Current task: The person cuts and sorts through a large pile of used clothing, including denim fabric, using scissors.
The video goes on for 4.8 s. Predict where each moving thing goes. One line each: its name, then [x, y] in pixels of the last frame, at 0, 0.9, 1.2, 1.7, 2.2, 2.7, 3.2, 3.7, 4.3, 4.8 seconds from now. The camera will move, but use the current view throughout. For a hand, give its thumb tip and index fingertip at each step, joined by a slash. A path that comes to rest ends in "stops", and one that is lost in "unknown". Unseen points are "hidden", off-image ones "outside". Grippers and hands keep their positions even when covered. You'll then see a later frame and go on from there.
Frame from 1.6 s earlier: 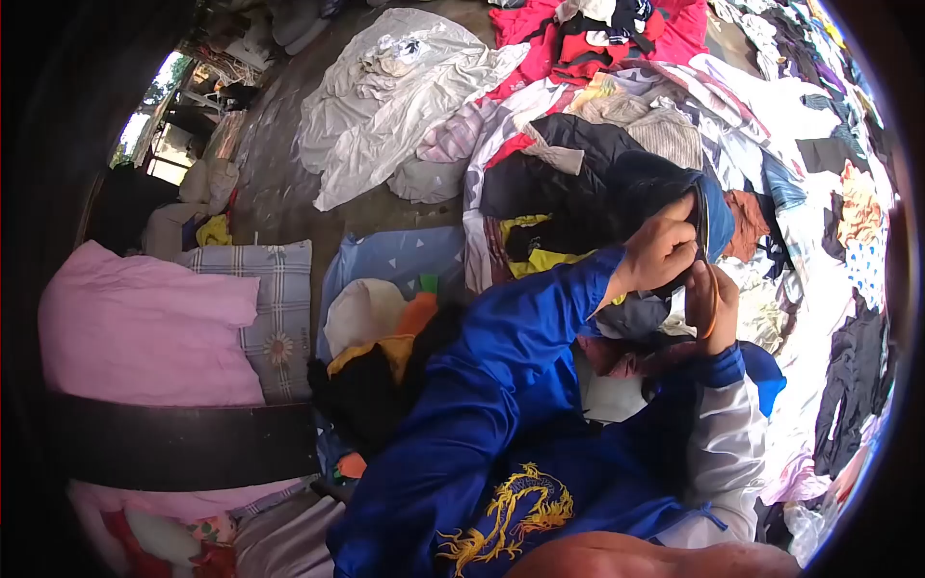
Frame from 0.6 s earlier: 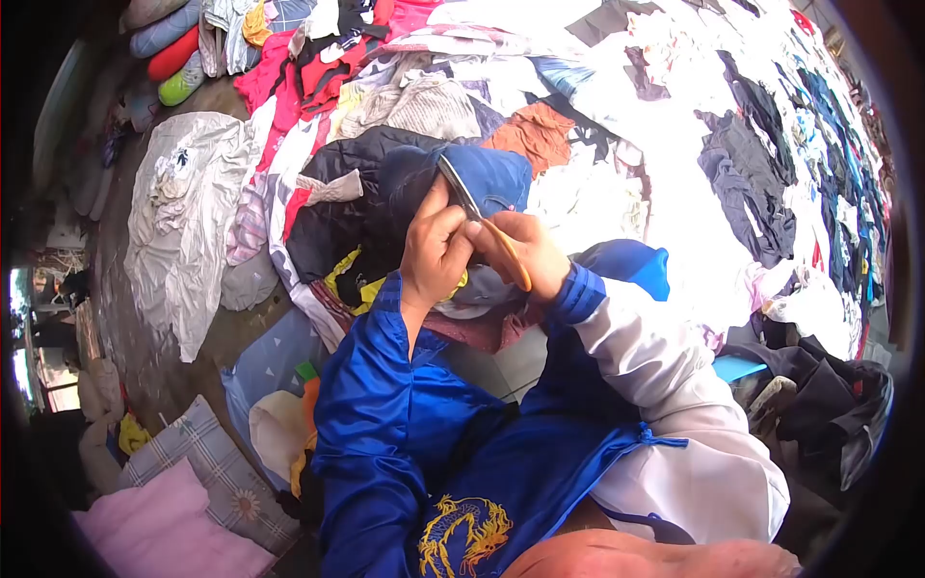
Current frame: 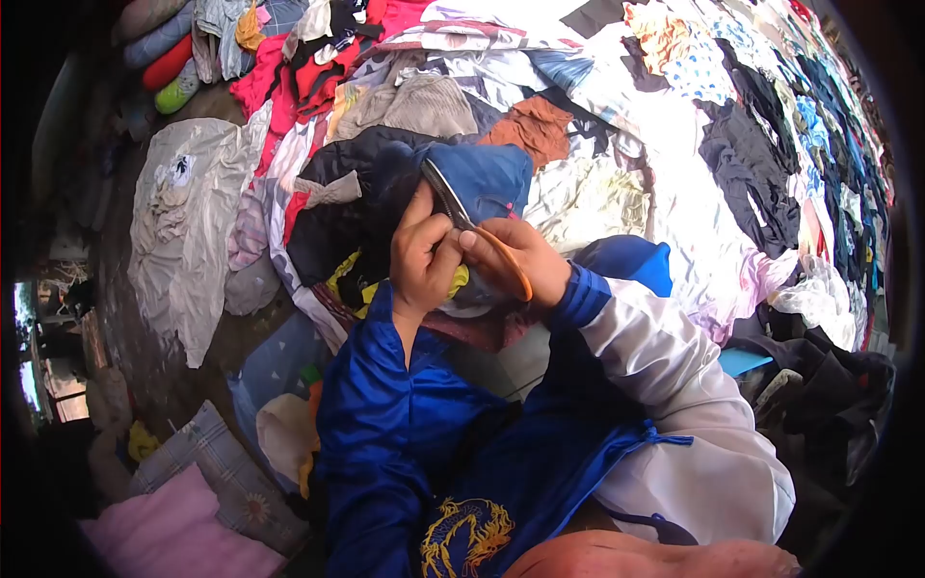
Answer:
orange-handled scissors: [471, 227] [469, 234] [471, 237] [470, 238] [473, 235] [471, 238] [467, 261] [469, 253] [470, 250] [464, 257]
blue denim garment: [465, 179] [455, 183] [456, 184] [451, 183] [466, 183] [479, 197] [471, 206] [464, 208] [433, 247] [429, 247]
left hand: [458, 229]/[452, 231] [450, 231]/[440, 233] [450, 233]/[440, 234] [445, 237]/[436, 238] [459, 239]/[451, 234] [387, 212]/[375, 197] [399, 213]/[385, 204] [411, 228]/[401, 215] [394, 223]/[394, 211] [377, 216]/[375, 198]
right hand: [463, 234]/[476, 265] [463, 249]/[479, 265] [465, 257]/[483, 268] [463, 249]/[486, 281] [464, 248]/[485, 272] [470, 260]/[492, 265] [469, 282]/[491, 284] [477, 270]/[492, 276] [468, 269]/[483, 280] [466, 278]/[484, 289]

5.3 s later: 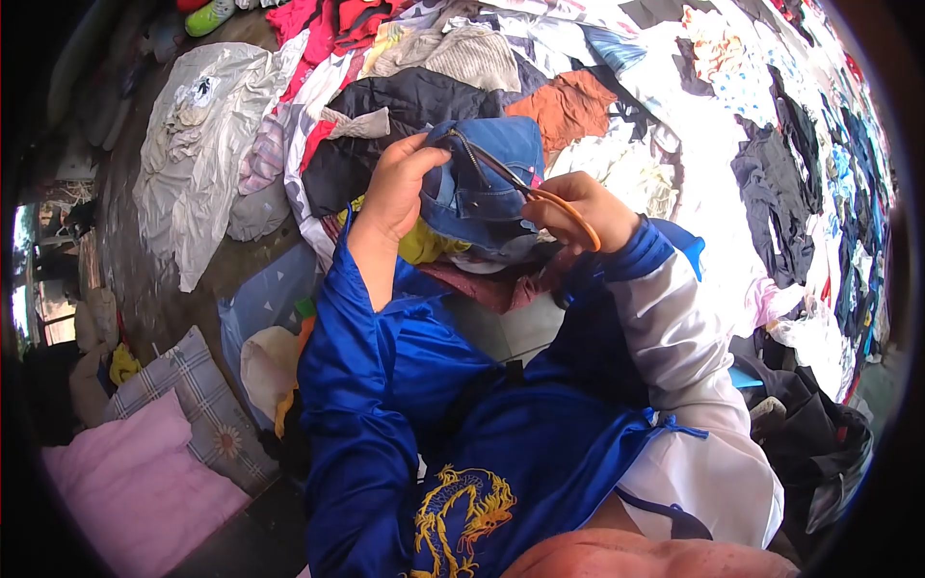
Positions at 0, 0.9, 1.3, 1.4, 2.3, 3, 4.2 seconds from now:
orange-handled scissors: [526, 189] [536, 182] [526, 184] [529, 188] [516, 182] [509, 193] [495, 198]
blue denim garment: [483, 176] [499, 157] [491, 152] [490, 152] [499, 149] [509, 138] [511, 140]
left hand: [442, 152]/[459, 140] [455, 128]/[466, 119] [445, 126]/[456, 121] [444, 128]/[455, 122] [457, 133]/[468, 129] [451, 130]/[462, 120] [458, 131]/[465, 119]
right hand: [527, 212]/[538, 229] [535, 196]/[546, 226] [528, 196]/[541, 229] [534, 198]/[546, 230] [522, 192]/[529, 231] [501, 208]/[520, 242] [487, 215]/[497, 238]

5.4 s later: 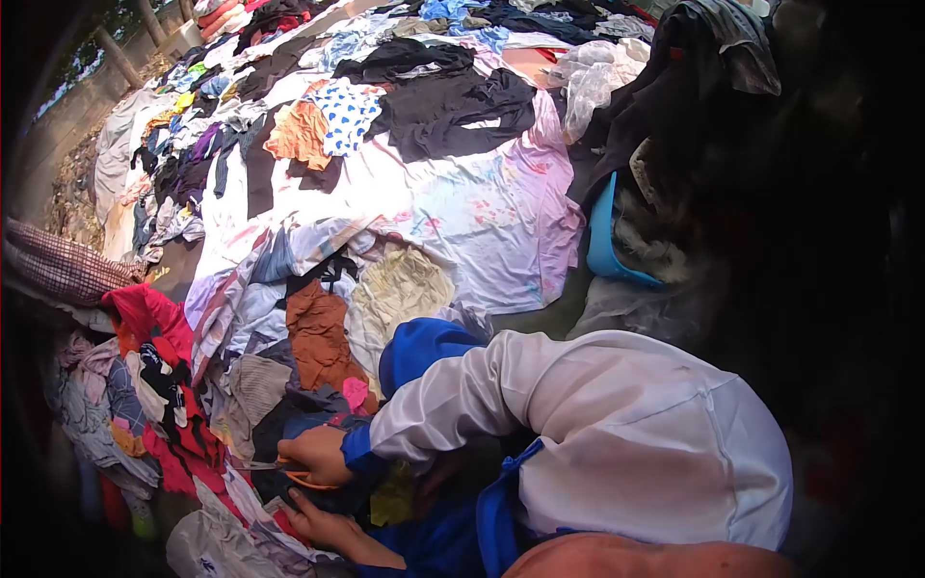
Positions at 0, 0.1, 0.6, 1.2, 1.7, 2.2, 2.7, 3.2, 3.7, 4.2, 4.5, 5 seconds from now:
orange-handled scissors: [277, 465] [278, 464] [272, 462] [277, 423] [284, 459] [305, 487] [346, 459] [482, 167] [719, 68] [749, 80] [737, 81] [737, 78]
blue denim garment: [318, 431] [319, 416] [318, 416] [334, 396] [317, 416] [327, 431] [344, 455] [368, 449] stops
left hand: [287, 492]/[290, 483] [288, 490]/[290, 482] [303, 474]/[296, 474] [322, 458]/[311, 462] [304, 475]/[312, 462] [313, 474]/[316, 460] [324, 468]/[328, 462] [331, 467]/[341, 466] stops
right hand: [296, 475]/[296, 461] [296, 471]/[294, 456] [295, 470]/[292, 454] [283, 432]/[293, 424] [300, 469]/[293, 452] [322, 487]/[311, 473] [369, 481]/[362, 452] [497, 191]/[502, 188] [716, 65]/[719, 68] [742, 80]/[745, 87] [733, 85]/[736, 89] [731, 79]/[734, 84]

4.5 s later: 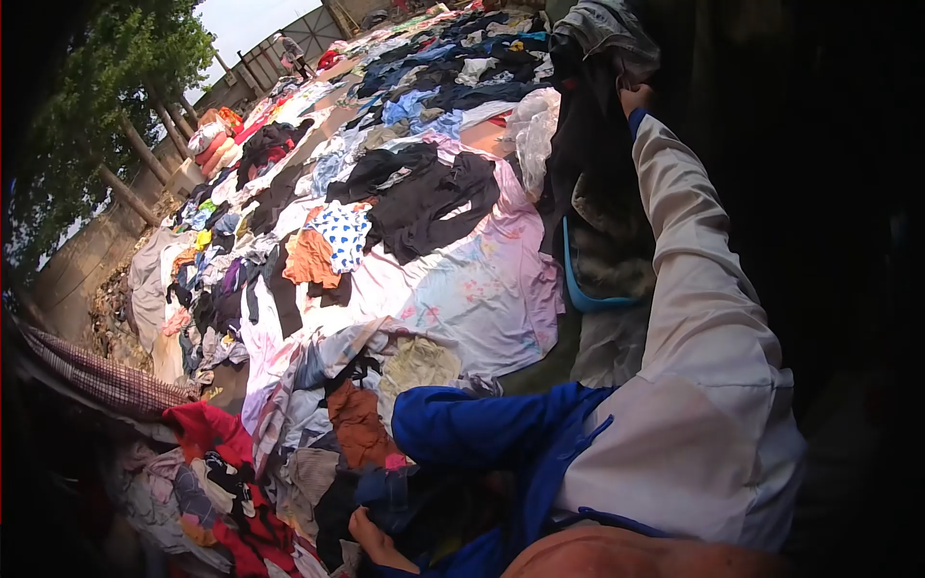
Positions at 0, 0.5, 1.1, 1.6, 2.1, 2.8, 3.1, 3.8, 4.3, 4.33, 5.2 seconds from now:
orange-handled scissors: [624, 78] [624, 76] [533, 105] [476, 150] [603, 59] [339, 405] [322, 512] [337, 527] [345, 530] [346, 530] [340, 521]
blue denim garment: [384, 493] [386, 495] [387, 501] [328, 514] [371, 502] [363, 507] [324, 534] [320, 526] stops
left hand: [361, 509]/[368, 510] [362, 509]/[370, 508] [358, 519]/[365, 519] [314, 552]/[318, 548] [342, 531]/[351, 529] [330, 543]/[334, 538] [312, 564]/[315, 558] [316, 545]/[322, 541] [328, 547]/[330, 545] [327, 547]/[329, 545] [325, 533]/[332, 533]
right hand: [621, 85]/[628, 86] [618, 80]/[625, 82] [521, 107]/[532, 116] [468, 118]/[474, 140] [585, 54]/[595, 67] [336, 412]/[359, 418] [317, 517]/[345, 521] [342, 537]/[360, 535] [351, 539]/[366, 535] [352, 538]/[366, 535] [344, 530]/[365, 523]

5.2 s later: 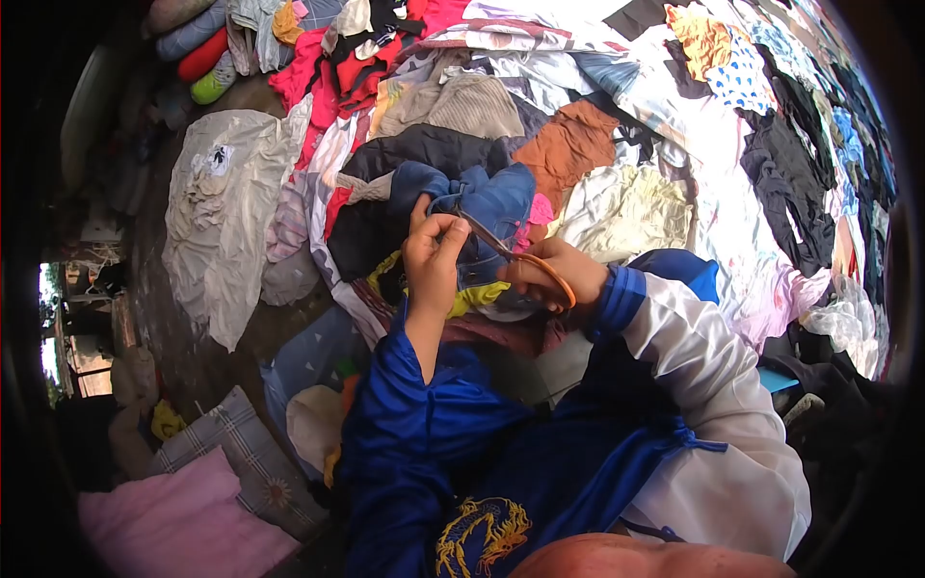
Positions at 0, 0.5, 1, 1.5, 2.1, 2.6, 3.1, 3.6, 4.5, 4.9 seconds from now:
orange-handled scissors: [509, 253] [513, 243] [513, 249] [494, 273] [499, 263] [499, 266] [491, 267] [492, 262] [495, 268] [487, 266]
blue denim garment: [474, 210] [476, 215] [477, 219] [473, 217] [439, 210] [434, 214] [429, 223] [434, 221] [442, 215] [448, 210]
left hand: [461, 224]/[463, 231] [434, 214]/[424, 212] [444, 224]/[431, 211] [427, 217]/[469, 207] [431, 225]/[426, 196] [425, 229]/[423, 198] [421, 227]/[416, 215] [426, 223]/[437, 221] [421, 222]/[441, 224] [428, 219]/[440, 234]
right hand: [500, 274]/[524, 295] [507, 259]/[530, 284] [506, 270]/[527, 289] [489, 293]/[505, 306] [492, 286]/[521, 304] [494, 295]/[526, 305] [493, 293]/[513, 290] [501, 277]/[518, 266] [486, 292]/[514, 302] [476, 290]/[499, 299]

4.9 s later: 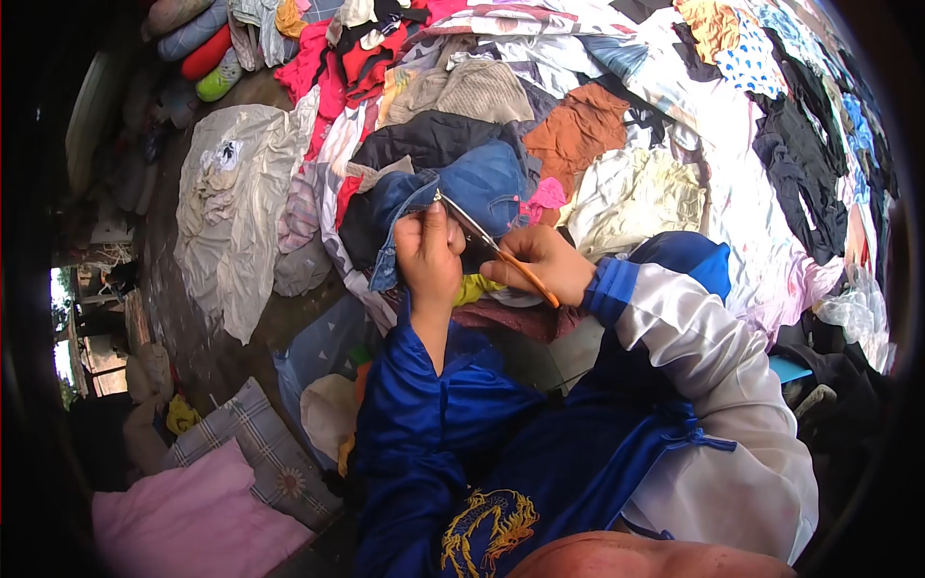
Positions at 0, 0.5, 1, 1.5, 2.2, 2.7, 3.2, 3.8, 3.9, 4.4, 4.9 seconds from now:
orange-handled scissors: [496, 249] [490, 253] [490, 243] [492, 249] [483, 260] [501, 259] [481, 264] [505, 255] [507, 271] [523, 182] [531, 179]
blue denim garment: [455, 192] [462, 190] [486, 192] [467, 195] [457, 206] [456, 205] [442, 206] [462, 209] [456, 215] [421, 199] [494, 218]
left hand: [435, 202]/[447, 217] [439, 203]/[445, 215] [448, 207]/[456, 216] [422, 198]/[436, 209] [395, 198]/[434, 200] [413, 202]/[461, 226] [380, 201]/[421, 202] [415, 203]/[465, 231] [394, 205]/[438, 219] [426, 190]/[438, 184] [483, 221]/[486, 213]
right hand: [485, 273]/[509, 283] [477, 275]/[497, 288] [482, 268]/[510, 265] [484, 270]/[509, 273] [477, 281]/[499, 280] [491, 275]/[516, 277] [475, 289]/[497, 287] [500, 278]/[522, 283] [504, 292]/[525, 297] [496, 229]/[511, 195] [516, 213]/[524, 189]

